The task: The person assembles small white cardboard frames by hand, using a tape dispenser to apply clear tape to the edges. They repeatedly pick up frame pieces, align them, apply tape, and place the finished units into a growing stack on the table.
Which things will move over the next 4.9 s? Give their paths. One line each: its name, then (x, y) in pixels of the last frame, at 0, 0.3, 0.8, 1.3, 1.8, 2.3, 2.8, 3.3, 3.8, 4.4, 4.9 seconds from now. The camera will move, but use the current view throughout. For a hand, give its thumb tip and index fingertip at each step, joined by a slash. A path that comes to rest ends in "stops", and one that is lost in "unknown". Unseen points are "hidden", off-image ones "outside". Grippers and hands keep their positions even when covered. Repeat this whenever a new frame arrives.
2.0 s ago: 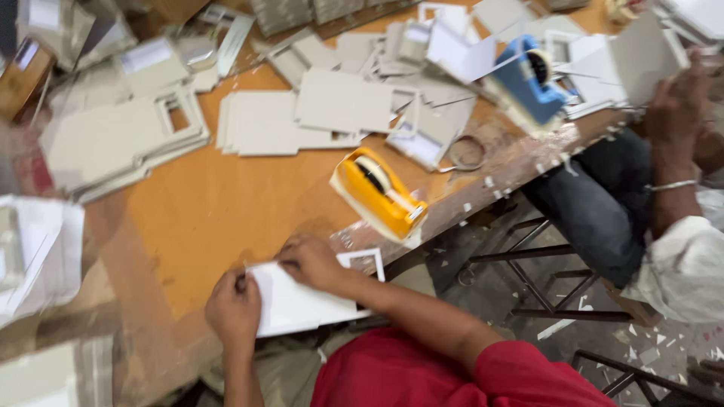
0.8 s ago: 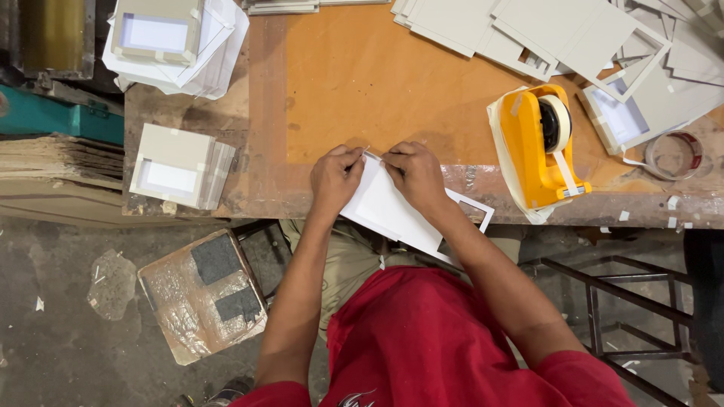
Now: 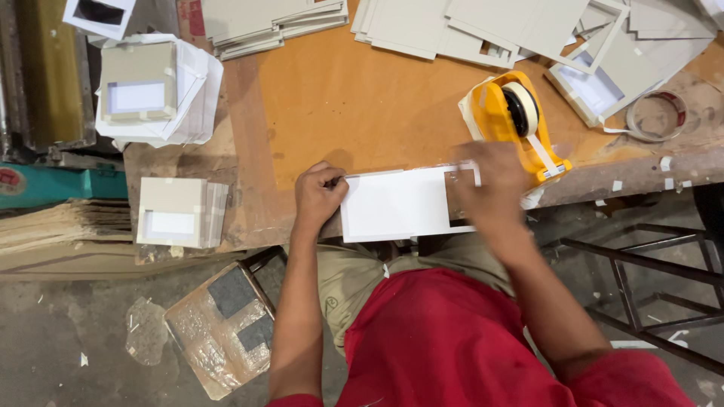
white cardboard box frame with window: (405, 203) (412, 206) (413, 205) (411, 207) (413, 208) (412, 202) (381, 183) (390, 211) (388, 212) (379, 212) (372, 250)
short piece of tape: hidden hidden hidden hidden hidden (454, 195) (420, 168) (422, 164) (417, 176) (456, 148) (394, 212)
left hand: (343, 179)/(344, 172) (344, 181)/(345, 174) (343, 181)/(345, 175) (342, 183)/(344, 178) (346, 183)/(346, 174) (374, 179)/(376, 173) (358, 203)/(349, 186) (359, 196)/(355, 189) (352, 200)/(354, 188) (333, 199)/(329, 189) (370, 223)/(367, 226)
right hand: (460, 170)/(462, 153) (545, 162)/(553, 160) (558, 174)/(564, 163) (570, 189)/(584, 184) (581, 233)/(599, 223) (459, 205)/(474, 189) (412, 192)/(435, 160) (411, 185)/(442, 147) (410, 186)/(440, 141) (442, 170)/(479, 128) (409, 211)/(408, 149)

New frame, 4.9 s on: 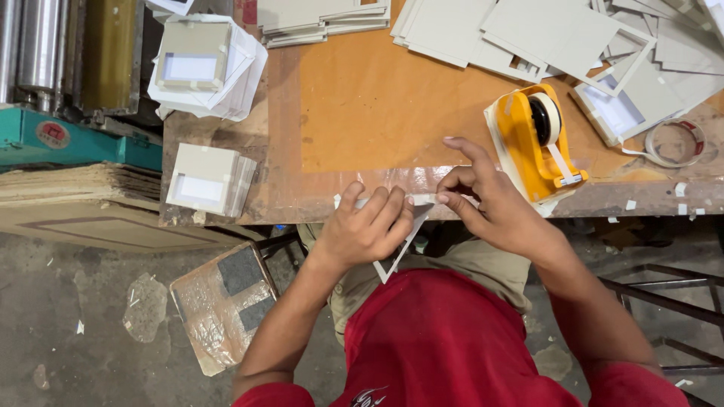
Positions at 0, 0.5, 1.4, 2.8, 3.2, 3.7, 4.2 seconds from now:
white cardboard box frame with window: (403, 231) (416, 240) (411, 244) (396, 231) (437, 222) (408, 208) (417, 198)
short piece of tape: (427, 199) (429, 212) (430, 217) (428, 222) hidden hidden hidden
left hand: (403, 206)/(400, 208) (411, 217)/(400, 220) (411, 221)/(400, 226) (418, 231)/(401, 234) (399, 206)/(399, 199) (379, 196)/(377, 182) (383, 186)/(382, 179)
right hand: (441, 200)/(447, 141) (442, 214)/(433, 156) (446, 217)/(435, 170) (440, 223)/(435, 182) (450, 181)/(467, 152) (441, 251)/(425, 166) (427, 188)/(427, 176)

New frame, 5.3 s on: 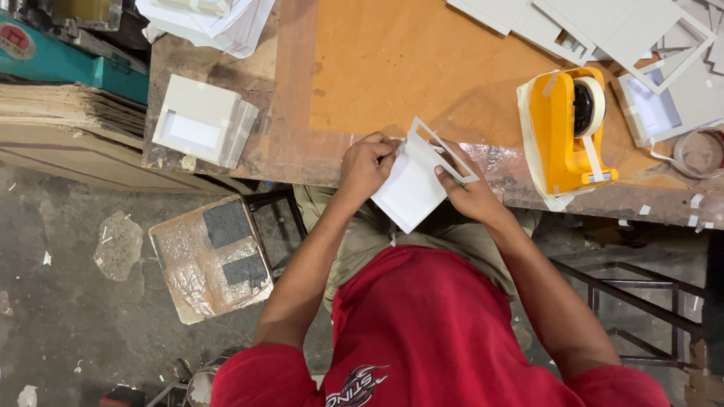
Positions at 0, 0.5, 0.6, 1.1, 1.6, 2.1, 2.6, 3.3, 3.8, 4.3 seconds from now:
white cardboard box frame with window: (420, 176) (414, 179) (413, 179) (405, 191) (407, 182) (405, 148) (404, 149) (405, 167) (429, 248) (431, 248)
short piece of tape: hidden hidden hidden hidden hidden hidden (592, 188) (590, 217) (506, 209) (486, 214)
left hand: (395, 152)/(401, 145) (395, 152)/(401, 141) (395, 151)/(401, 140) (394, 160)/(396, 134) (390, 161)/(387, 143) (386, 142)/(381, 134) (388, 143)/(382, 139) (381, 149)/(379, 138) (415, 212)/(427, 197) (420, 211)/(433, 200)
right hand: (436, 169)/(433, 144) (433, 179)/(432, 146) (432, 178)/(430, 147) (424, 188)/(423, 151) (562, 161)/(575, 149) (594, 157)/(595, 157) (594, 187)/(618, 182) (593, 223)/(613, 216) (511, 213)/(546, 140) (489, 215)/(509, 138)

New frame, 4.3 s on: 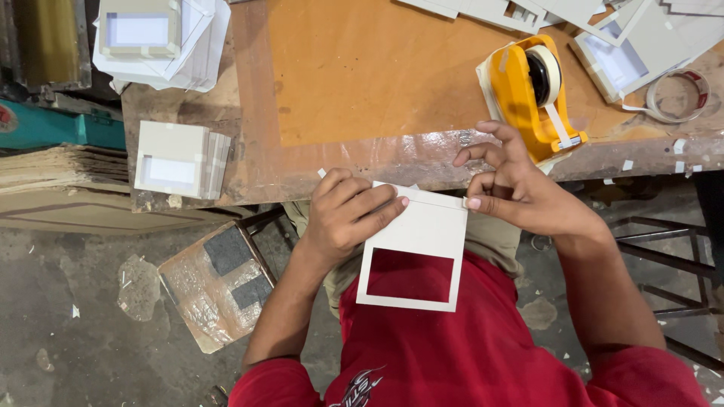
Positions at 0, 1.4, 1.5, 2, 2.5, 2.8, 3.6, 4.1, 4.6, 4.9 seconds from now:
white cardboard box frame with window: (414, 245) (398, 157) (401, 156) (409, 162) (407, 162) (410, 169) (409, 166) (402, 146) (394, 117) (399, 119)
short piece of tape: hidden hidden hidden hidden hidden hidden hidden hidden (608, 164) (505, 184)
left hand: (394, 212)/(405, 198) (379, 158)/(379, 146) (381, 157)/(379, 147) (379, 159)/(387, 145) (378, 157)/(384, 149) (382, 156)/(387, 139) (403, 206)/(389, 163) (412, 189)/(411, 177) (406, 160)/(403, 148) (408, 161)/(406, 150)
right hand: (468, 203)/(473, 125) (430, 139)/(439, 115) (429, 136)/(435, 117) (423, 136)/(418, 100) (421, 137)/(417, 123) (426, 135)/(437, 129) (579, 141)/(594, 130) (579, 119)/(581, 120) (616, 167)/(633, 160) (515, 186)/(530, 179)

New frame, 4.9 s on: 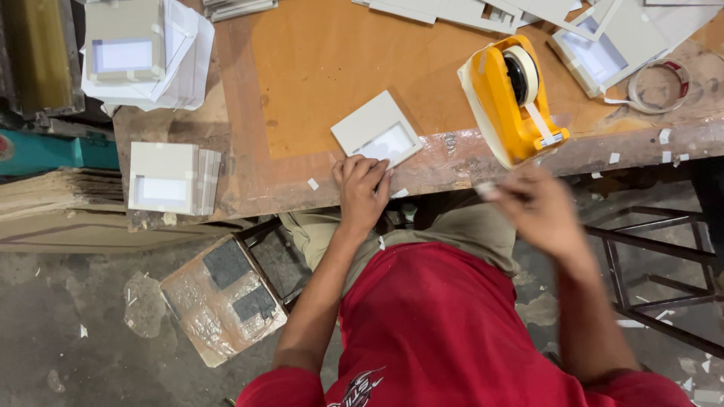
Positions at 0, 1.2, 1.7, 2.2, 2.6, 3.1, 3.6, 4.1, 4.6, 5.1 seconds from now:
white cardboard box frame with window: (377, 133) (375, 136) (378, 133) (371, 144) (370, 139) (371, 150) (376, 178) (378, 191) (388, 179) (342, 131)
short piece of tape: (486, 190) (397, 169) (396, 166) (392, 170) (393, 170) (395, 187) hidden hidden hidden hidden
left hand: (390, 174)/(386, 163) (391, 175)/(386, 168) (382, 177)/(357, 109) (379, 181)/(344, 115) (380, 186)/(349, 123) (384, 196)/(334, 132) (396, 235)/(343, 158) (401, 251)/(343, 174) (401, 252)/(366, 158) (324, 167)/(339, 144)
right hand: (497, 191)/(512, 183) (400, 165)/(422, 165) (396, 162)/(417, 160) (395, 167)/(399, 168) (394, 167)/(398, 169) (400, 183)/(406, 174) (407, 231)/(417, 210) (414, 251)/(423, 228) (410, 182)/(410, 167) (475, 157)/(480, 149)

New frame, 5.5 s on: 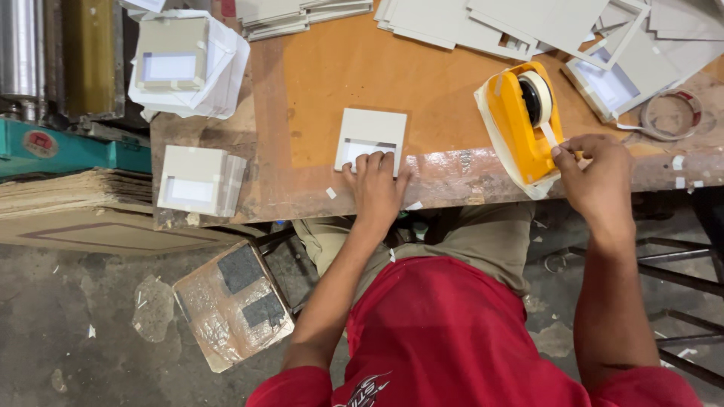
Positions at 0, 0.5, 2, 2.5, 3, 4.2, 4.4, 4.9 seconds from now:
short piece of tape: hidden hidden hidden (570, 176) (535, 211) (401, 156) stops
left hand: (404, 173)/(390, 157) (393, 172)/(387, 161) (390, 173)/(384, 163) (389, 172)/(383, 163) (390, 169)/(385, 162) (396, 165)/(390, 160) stops
right hand: (555, 147)/(567, 146) (585, 148)/(586, 145) (579, 169)/(588, 171) (576, 182)/(602, 188) (542, 217)/(553, 221) (408, 155)/(425, 153) (404, 156)/(423, 158) (402, 155)/(419, 161)

